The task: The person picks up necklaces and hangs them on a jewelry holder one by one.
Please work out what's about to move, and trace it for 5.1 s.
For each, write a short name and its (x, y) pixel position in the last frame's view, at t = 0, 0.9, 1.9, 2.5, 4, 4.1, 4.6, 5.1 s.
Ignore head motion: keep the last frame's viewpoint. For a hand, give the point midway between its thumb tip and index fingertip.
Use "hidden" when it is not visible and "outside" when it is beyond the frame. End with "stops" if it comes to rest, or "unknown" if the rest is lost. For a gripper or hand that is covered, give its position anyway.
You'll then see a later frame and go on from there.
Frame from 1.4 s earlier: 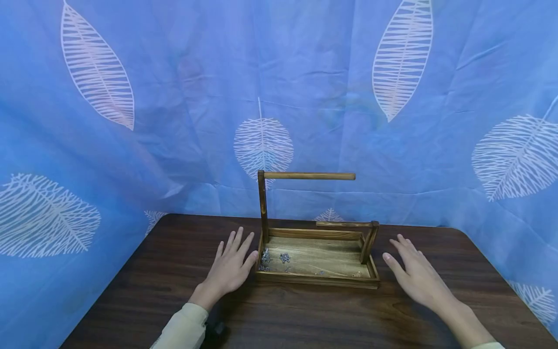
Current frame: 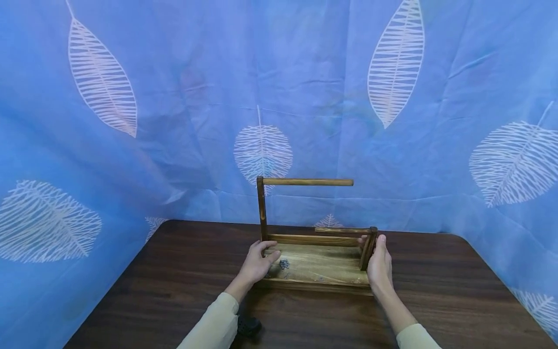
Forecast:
thin silver necklace with dark charm: (283, 264) (286, 265) (288, 266) (280, 264) (284, 229) (282, 231) (284, 225) (296, 219)
left hand: (285, 248) (289, 267) (289, 267) (284, 256) (295, 202) (294, 201) (298, 184) (307, 177)

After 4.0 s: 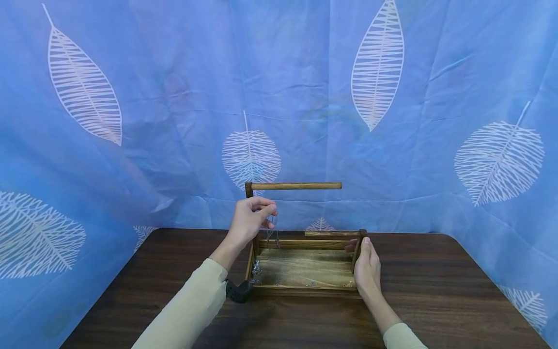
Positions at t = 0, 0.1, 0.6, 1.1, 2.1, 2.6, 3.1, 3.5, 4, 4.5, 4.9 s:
thin silver necklace with dark charm: (272, 234) (270, 236) (272, 230) (283, 223) (303, 219) (320, 219) (338, 215) (340, 215) (324, 214) (316, 216) (299, 215)
left hand: (283, 206) (282, 205) (286, 188) (294, 180) (323, 179) (339, 180) (355, 180) (355, 178) (341, 175) (327, 176) (315, 176)

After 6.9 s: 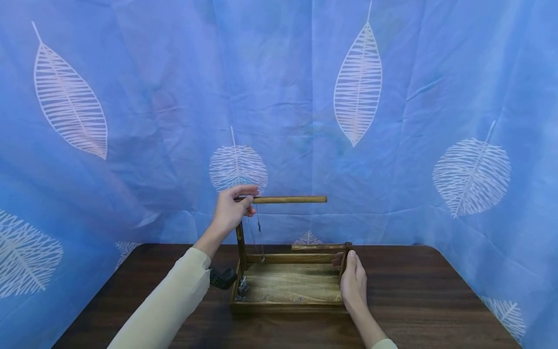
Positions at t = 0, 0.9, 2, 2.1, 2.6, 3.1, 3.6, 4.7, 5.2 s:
left hand: (261, 192) (256, 195) (256, 205) (255, 205) (247, 218) (249, 255) (254, 274) (254, 281) (253, 282)

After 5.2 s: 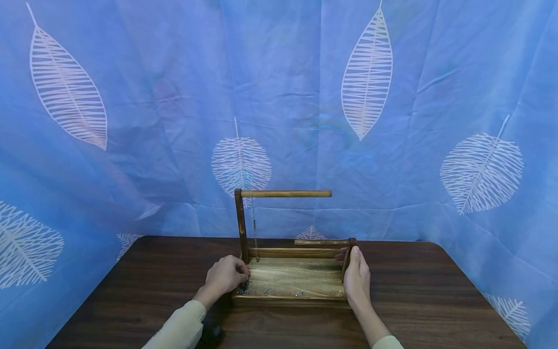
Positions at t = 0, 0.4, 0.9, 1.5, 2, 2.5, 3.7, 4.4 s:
silver necklace with pale beads: (244, 283) (244, 283) (244, 284) (246, 279) (245, 278) (245, 272) (250, 255) (254, 245)
left hand: (255, 277) (255, 277) (255, 278) (257, 269) (257, 257) (255, 244) (263, 227) (265, 215)

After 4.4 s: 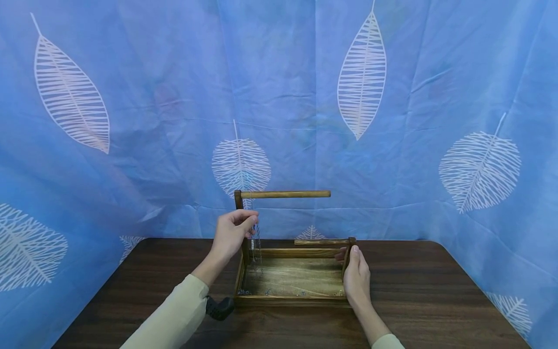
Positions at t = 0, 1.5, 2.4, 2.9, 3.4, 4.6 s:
silver necklace with pale beads: (253, 244) (268, 231) (295, 227) (308, 223) (322, 220) (332, 217)
left hand: (264, 215) (278, 199) (306, 195) (322, 193) (335, 193) (345, 185)

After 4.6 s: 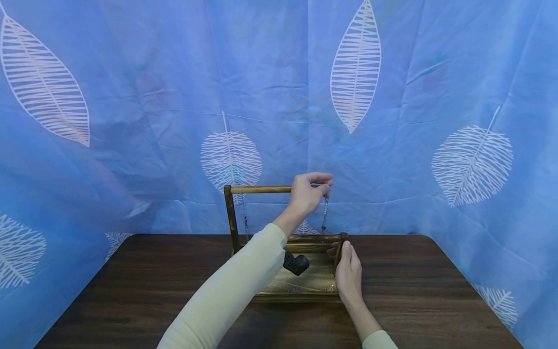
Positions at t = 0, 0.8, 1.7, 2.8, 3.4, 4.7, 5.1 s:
silver necklace with pale beads: (324, 213) (318, 209) (305, 210) (282, 212) (270, 213) (252, 216) (253, 217)
left hand: (338, 180) (326, 176) (317, 173) (291, 176) (275, 177) (259, 179) (260, 184)

